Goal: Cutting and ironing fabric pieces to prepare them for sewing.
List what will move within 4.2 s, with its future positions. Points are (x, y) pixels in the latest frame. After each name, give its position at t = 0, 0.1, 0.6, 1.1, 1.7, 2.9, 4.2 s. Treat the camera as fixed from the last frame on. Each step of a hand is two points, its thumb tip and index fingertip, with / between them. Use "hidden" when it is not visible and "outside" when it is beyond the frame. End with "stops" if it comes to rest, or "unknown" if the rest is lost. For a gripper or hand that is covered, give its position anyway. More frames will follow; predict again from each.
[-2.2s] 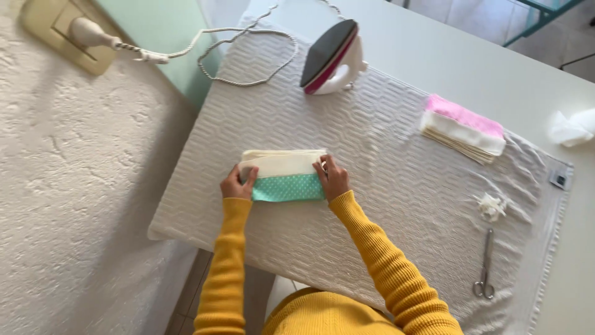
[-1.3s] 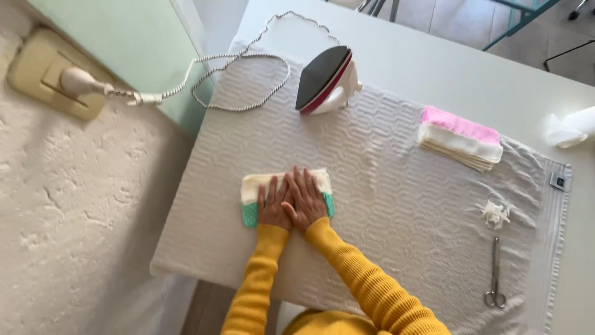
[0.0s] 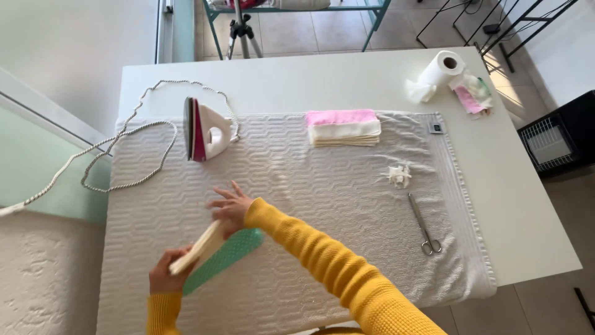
green and cream fabric stack: (214, 251) (215, 247) (308, 215) (327, 210) (327, 210) (327, 210) hidden
pile of white fabric scraps: (398, 175) (398, 175) (398, 175) (398, 175) (398, 175) hidden outside
left hand: (196, 256)/(185, 252) (198, 261)/(190, 255) (275, 208)/(279, 210) (328, 216)/(332, 198) (328, 209)/(327, 190) (326, 207)/(317, 188) outside
right hand: (224, 240)/(208, 218) (240, 232)/(228, 216) (334, 191)/(333, 191) (320, 216)/(319, 196) (327, 209)/(332, 185) (371, 169)/(381, 164) outside

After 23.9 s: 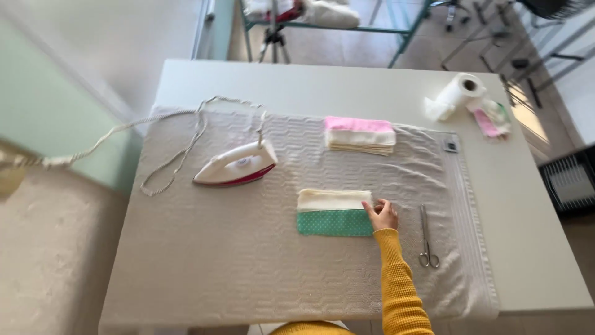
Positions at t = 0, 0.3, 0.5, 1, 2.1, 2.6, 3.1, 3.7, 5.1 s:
white and magenta iron: (239, 166) (239, 166) (239, 166) (239, 166) (239, 166) (230, 180) (290, 172) (364, 171) (390, 177)
right hand: (361, 202)/(381, 199) (331, 199)/(336, 194) (265, 199)/(265, 195) (349, 180)/(344, 181) (378, 154)/(388, 140) (222, 180)/(213, 165) (281, 172)/(274, 160) (358, 165)/(357, 152) (397, 212)/(400, 202)

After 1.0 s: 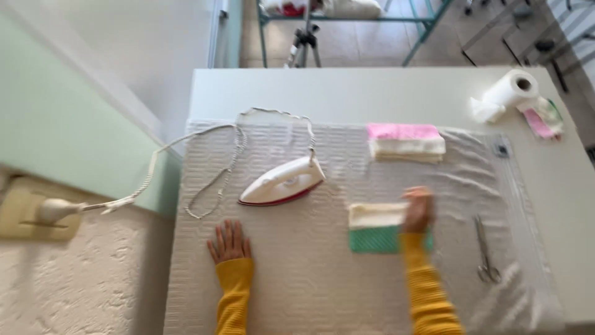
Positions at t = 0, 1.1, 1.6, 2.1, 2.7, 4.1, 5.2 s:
green and cream fabric stack: (387, 228) (387, 228) (387, 228) (387, 228) (387, 228) (388, 224) (319, 235)
white and magenta iron: (284, 182) (284, 182) (282, 193) (344, 182) (419, 178) (446, 183) (446, 183)
left hand: (248, 239)/(237, 221) (254, 243)/(240, 225) (252, 242)/(237, 225) (238, 189)/(228, 180) (324, 205)/(319, 190) (381, 218)/(365, 202) (328, 237)/(322, 218)
right hand: (416, 194)/(409, 194) (441, 163)/(454, 147) (281, 197)/(269, 181) (343, 187)/(334, 173) (422, 176)/(418, 162) (466, 226)/(471, 216) (323, 241)/(326, 217)

